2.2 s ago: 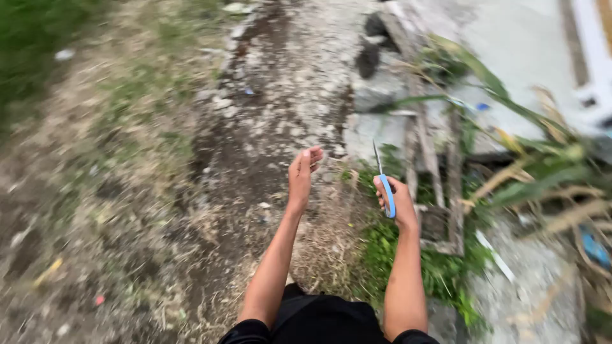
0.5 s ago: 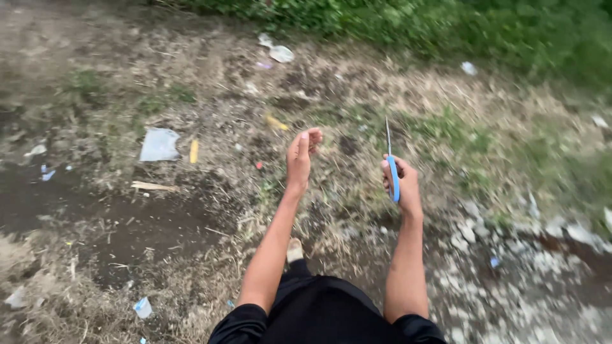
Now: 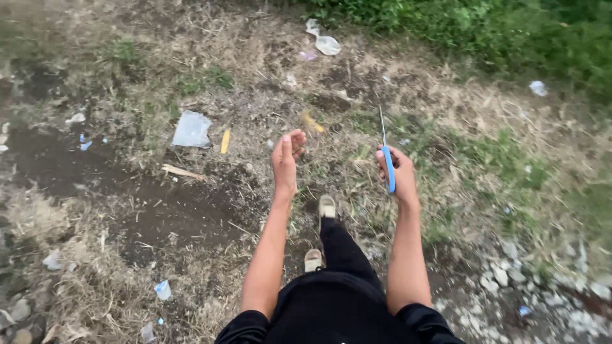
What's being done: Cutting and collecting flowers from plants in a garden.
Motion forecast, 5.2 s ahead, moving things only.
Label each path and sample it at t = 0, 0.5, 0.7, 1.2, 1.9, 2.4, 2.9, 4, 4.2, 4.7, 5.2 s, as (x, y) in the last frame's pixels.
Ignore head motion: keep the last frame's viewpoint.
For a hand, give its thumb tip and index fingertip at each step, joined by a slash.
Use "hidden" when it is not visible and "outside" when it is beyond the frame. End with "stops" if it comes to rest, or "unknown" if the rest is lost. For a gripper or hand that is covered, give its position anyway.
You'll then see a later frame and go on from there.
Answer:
blue-handled scissors: (386, 151) (357, 40) (345, 22) outside outside outside outside outside outside outside outside
left hand: (285, 137)/(299, 132) (265, 21)/(277, 20) outside outside outside outside outside outside outside outside outside
right hand: (378, 153)/(378, 148) (351, 43)/(351, 42) (339, 25)/(339, 25) outside outside outside outside outside outside outside outside

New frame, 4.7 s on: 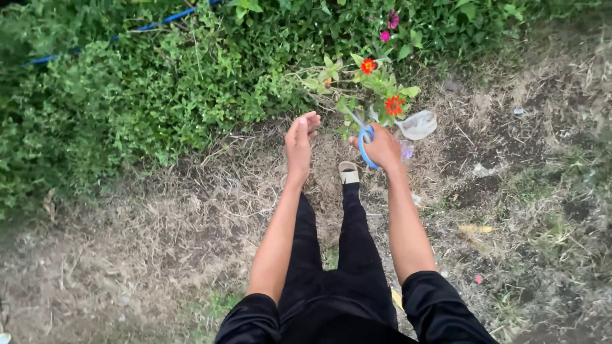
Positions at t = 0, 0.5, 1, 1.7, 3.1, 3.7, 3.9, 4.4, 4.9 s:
blue-handled scissors: (365, 134) (353, 131) (365, 154) (343, 151) (341, 126) (352, 159) (355, 148) (353, 162) (350, 151)
left hand: (302, 119)/(314, 114) (293, 122)/(307, 118) (302, 124)/(314, 120) (289, 123)/(301, 121) (289, 108)/(301, 108) (311, 111)/(322, 113) (313, 112)/(325, 114) stops
right hand: (349, 141)/(368, 131) (344, 133)/(354, 134) (353, 158)/(370, 150) (332, 151)/(348, 151) (332, 124)/(342, 131) (339, 155)/(358, 158) (344, 145)/(362, 149) (340, 158)/(356, 162) (336, 147)/(358, 149)

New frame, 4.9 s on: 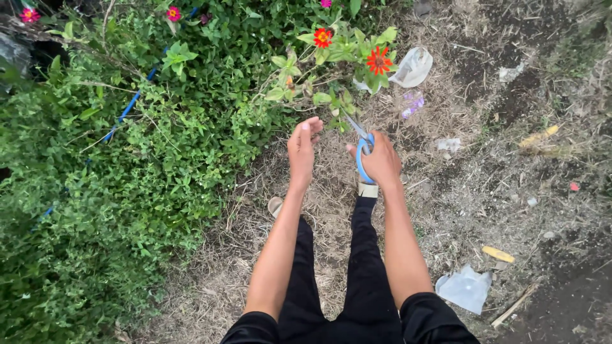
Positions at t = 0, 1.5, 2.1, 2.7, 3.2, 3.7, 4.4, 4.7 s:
blue-handled scissors: (364, 142) (358, 140) (358, 152) (351, 127) (352, 123) (348, 161) (252, 213) (257, 244)
left hand: (305, 125)/(318, 119) (304, 127)/(316, 121) (301, 127)/(313, 121) (292, 130)/(304, 124) (290, 130)/(303, 123) (266, 149)/(281, 139) (132, 270)/(146, 242) (141, 333)/(150, 301)
right hand: (347, 147)/(372, 134) (345, 139)/(350, 145) (341, 159)/(359, 156) (336, 132)/(362, 116) (344, 121)/(354, 125) (335, 167)/(349, 162) (239, 227)/(252, 216) (250, 261)/(261, 249)

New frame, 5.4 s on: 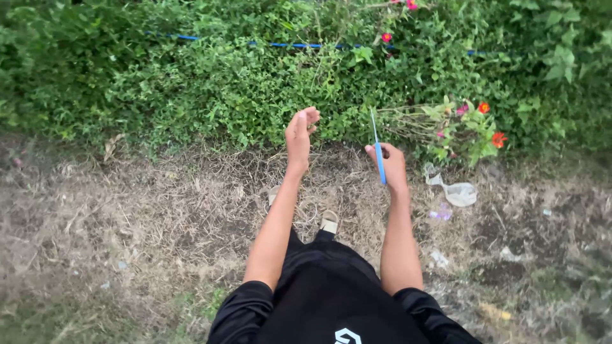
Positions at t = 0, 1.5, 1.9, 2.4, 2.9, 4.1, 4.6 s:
blue-handled scissors: (378, 146) (360, 98) (326, 74) (315, 64) (310, 57) (312, 64) (315, 68)
left hand: (301, 113)/(314, 109) (290, 51)/(302, 52) (256, 44)/(267, 45) (275, 48)/(283, 51) (281, 50)/(289, 53) (285, 48)/(293, 50) (286, 47)/(293, 50)
right hand: (367, 148)/(371, 150) (349, 96)/(358, 96) (317, 76)/(328, 74) (312, 67)/(319, 61) (309, 60)/(314, 61) (309, 65)/(316, 68) (309, 71)/(320, 65)

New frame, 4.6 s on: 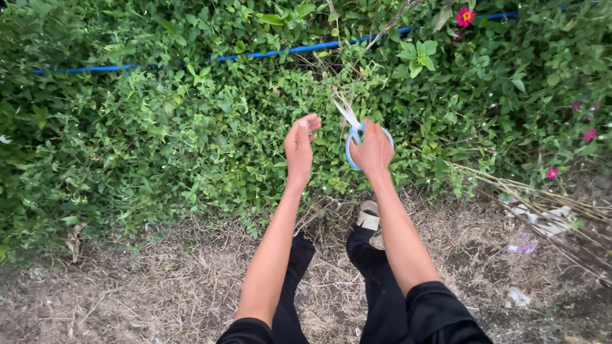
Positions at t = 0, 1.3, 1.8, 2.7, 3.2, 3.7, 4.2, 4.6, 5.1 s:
blue-handled scissors: (357, 130) (354, 116) (366, 139) (569, 325) outside outside outside outside (592, 318)
left hand: (303, 121)/(315, 116) (302, 114)/(314, 109) (310, 117)/(324, 111) (428, 281)/(461, 254) outside outside outside outside outside
right hand: (347, 136)/(365, 123) (344, 123)/(361, 112) (360, 140)/(365, 141) (552, 322)/(533, 319) outside outside outside outside (604, 317)/(573, 297)

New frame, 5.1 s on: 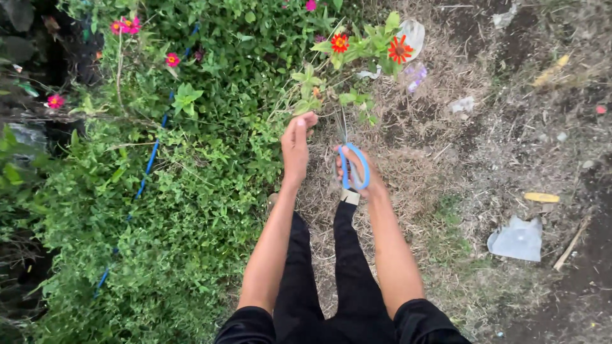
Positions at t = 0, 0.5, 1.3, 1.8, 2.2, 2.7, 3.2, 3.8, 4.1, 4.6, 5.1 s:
blue-handled scissors: (348, 151) (344, 144) (354, 160) (359, 156) (365, 159) (366, 155) (363, 126) (357, 159) (346, 154) (337, 152) (339, 152)
small withered flower head: (331, 93) (331, 93) (331, 93) (331, 93) (331, 93) (331, 93) (331, 93) (330, 104) (322, 112) (318, 110) (314, 119)
left hand: (301, 120)/(312, 115) (304, 120)/(316, 115) (317, 120)/(326, 115) (332, 112)/(338, 105) (325, 115)/(338, 113) (325, 115)/(326, 102) (334, 108)/(330, 94) (322, 109)/(329, 102) (314, 117)/(322, 112) (306, 122)/(317, 117) (304, 123)/(315, 119)
right hand: (344, 148)/(334, 150) (343, 138)/(330, 141) (351, 158)/(341, 159) (353, 155)/(345, 156) (360, 159)/(352, 161) (360, 155)/(352, 156) (353, 126)/(357, 137) (347, 161)/(350, 170) (337, 154)/(342, 166) (329, 152)/(335, 165) (328, 154)/(334, 164)

